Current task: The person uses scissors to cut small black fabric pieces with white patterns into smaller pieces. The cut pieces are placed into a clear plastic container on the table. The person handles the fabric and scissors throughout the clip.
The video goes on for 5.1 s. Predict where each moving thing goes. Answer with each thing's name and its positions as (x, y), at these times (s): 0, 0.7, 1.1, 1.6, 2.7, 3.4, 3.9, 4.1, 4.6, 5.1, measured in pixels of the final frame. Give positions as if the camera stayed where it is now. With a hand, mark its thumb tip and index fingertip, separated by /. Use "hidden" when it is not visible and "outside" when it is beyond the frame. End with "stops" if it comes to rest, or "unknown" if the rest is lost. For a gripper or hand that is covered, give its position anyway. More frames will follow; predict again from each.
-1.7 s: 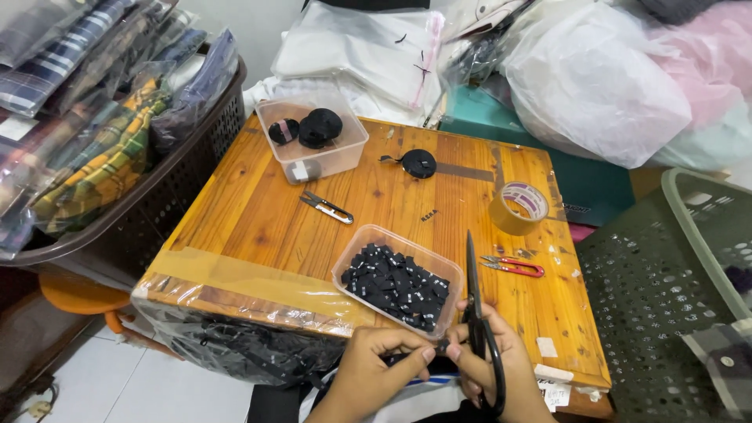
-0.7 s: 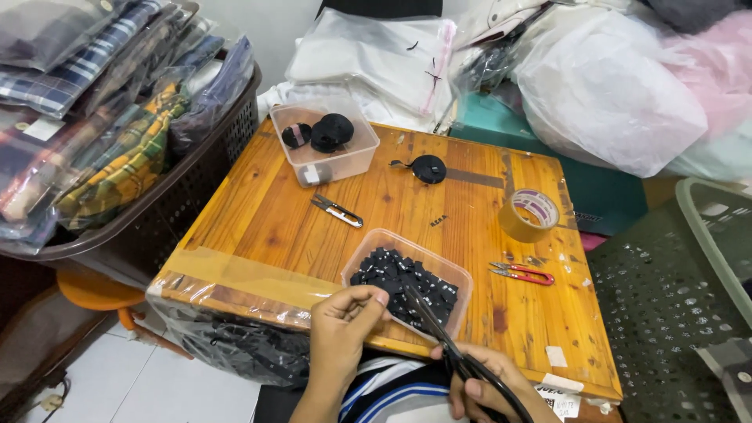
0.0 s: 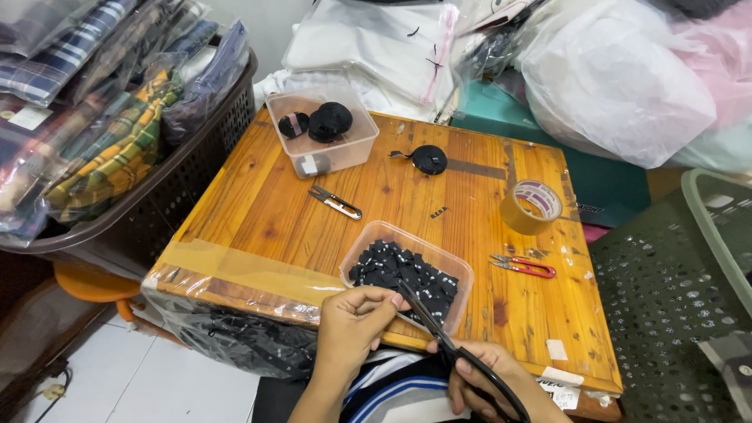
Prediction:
large black scissors: (447, 344) (450, 347) (490, 326) (498, 329) (452, 358) (448, 351) (449, 351) (480, 334) (502, 331) (510, 338)
black fabric label strip: (399, 301) (402, 299) (414, 308) (441, 360) (393, 299) (396, 298) (399, 297) (409, 315) (448, 363) (433, 327)
left hand: (395, 297)/(404, 302) (398, 294)/(405, 300) (407, 305)/(415, 308) (454, 356)/(460, 367) (385, 307)/(391, 306) (396, 304)/(401, 305) (397, 300)/(402, 302) (407, 314)/(412, 316) (466, 365)/(463, 374) (423, 332)/(432, 333)
right hand: (457, 361)/(426, 353) (452, 365)/(428, 350) (499, 352)/(468, 324) (461, 355)/(477, 314) (463, 385)/(422, 353) (448, 366)/(425, 357) (446, 367)/(424, 359) (476, 369)/(454, 327) (462, 361)/(475, 313) (519, 381)/(484, 326)

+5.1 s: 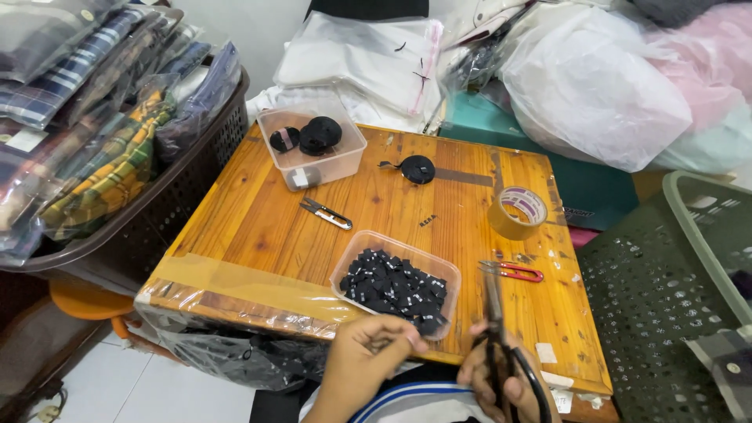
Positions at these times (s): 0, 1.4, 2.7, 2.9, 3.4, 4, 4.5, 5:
large black scissors: (497, 341) (445, 351) (465, 362) (453, 369) (454, 365) (452, 360) (463, 341) (500, 332)
black fabric label strip: (423, 333) (397, 299) (393, 305) (393, 310) (405, 314) (406, 311) (404, 306) (445, 362)
left hand: (413, 338)/(422, 339) (395, 300)/(403, 303) (388, 309)/(395, 307) (383, 307)/(391, 305) (402, 319)/(409, 317) (403, 313)/(410, 313) (396, 307)/(403, 310) (456, 369)/(450, 369)
right hand: (506, 383)/(473, 330) (446, 369)/(426, 361) (482, 412)/(438, 362) (459, 416)/(426, 366) (461, 381)/(429, 368) (457, 371)/(429, 366) (471, 364)/(439, 345) (461, 356)/(474, 322)

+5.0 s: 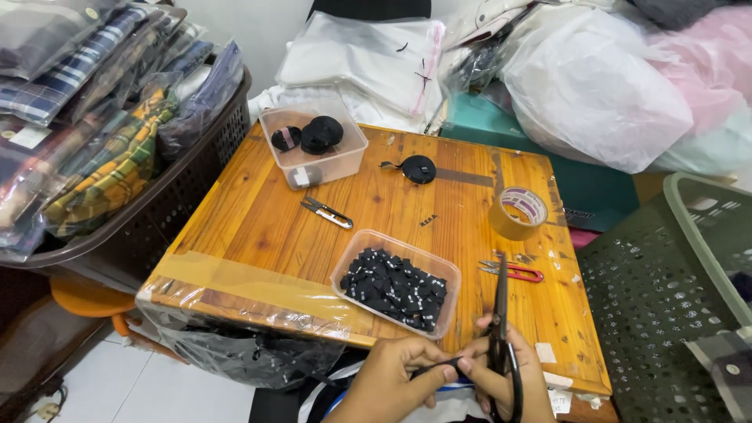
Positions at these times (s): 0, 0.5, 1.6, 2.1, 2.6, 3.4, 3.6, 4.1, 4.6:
large black scissors: (499, 335) (495, 346) (448, 354) (493, 342) (528, 331) (493, 339) (517, 333) (515, 338) (507, 338)
black fabric label strip: (444, 364) (412, 328) (406, 305) (453, 367) (462, 355) (450, 364) (460, 346) (443, 333) (433, 350)
left hand: (455, 371)/(450, 371) (410, 330)/(415, 328) (404, 308)/(410, 311) (451, 367)/(451, 366) (446, 370)/(445, 359) (446, 352)/(455, 381) (436, 339)/(448, 364) (426, 336)/(440, 346) (423, 359)/(432, 348)
right hand: (460, 358)/(474, 325) (502, 389)/(468, 344) (448, 368)/(430, 369) (454, 379)/(471, 330) (489, 348)/(504, 322) (457, 365)/(473, 330) (476, 349)/(494, 324) (475, 353)/(493, 324) (476, 347)/(484, 324)

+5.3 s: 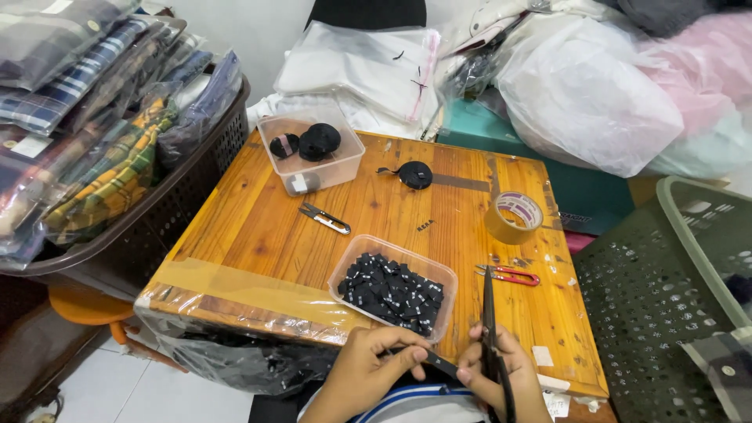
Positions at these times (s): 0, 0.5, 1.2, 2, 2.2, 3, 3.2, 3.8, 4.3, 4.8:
large black scissors: (491, 347) (483, 351) (483, 349) (483, 360) (512, 367) (480, 383) (477, 382) (474, 382) (498, 354) (502, 374)
black fabric label strip: (438, 362) (448, 383) (441, 394) (430, 339) (420, 335) (427, 342) (426, 341) (422, 337) (398, 315) (422, 334)
shallow clear plastic container of black cut labels: (392, 290) (392, 290) (392, 290) (423, 305) stops
left hand: (426, 349)/(431, 350) (434, 413)/(434, 371) (440, 408)/(437, 404) (424, 350)/(433, 348) (417, 345)/(425, 341) (426, 346)/(435, 356) (426, 344)/(438, 357) (425, 341)/(435, 351) (394, 323)/(409, 314) (419, 331)/(421, 323)
right hand: (457, 369)/(470, 336) (456, 387)/(463, 342) (451, 387)/(459, 340) (459, 372)/(466, 345) (523, 405)/(483, 379) (478, 406)/(453, 385) (478, 405)/(453, 386) (472, 404)/(450, 386) (490, 385)/(488, 332) (501, 414)/(498, 359)

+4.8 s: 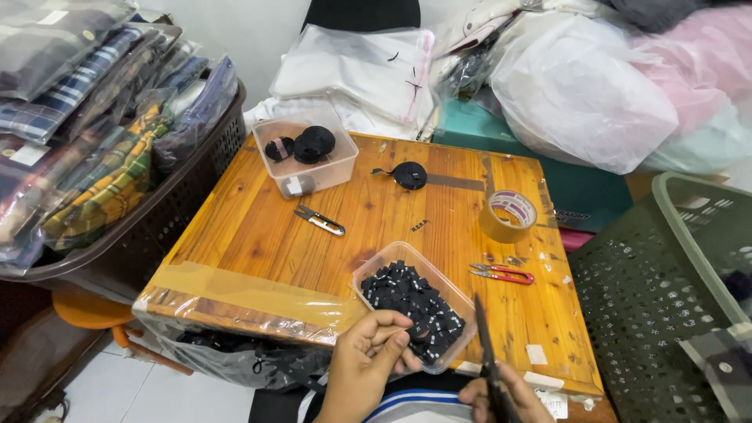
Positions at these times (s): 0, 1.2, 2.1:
large black scissors: (492, 374) (523, 329) hidden
black fabric label strip: (410, 335) (473, 350) (435, 342)
left hand: (406, 332)/(409, 324) (456, 368)/(460, 370) (429, 347)/(432, 347)
right hand: (491, 413)/(489, 359) (502, 361)/(504, 313) unknown

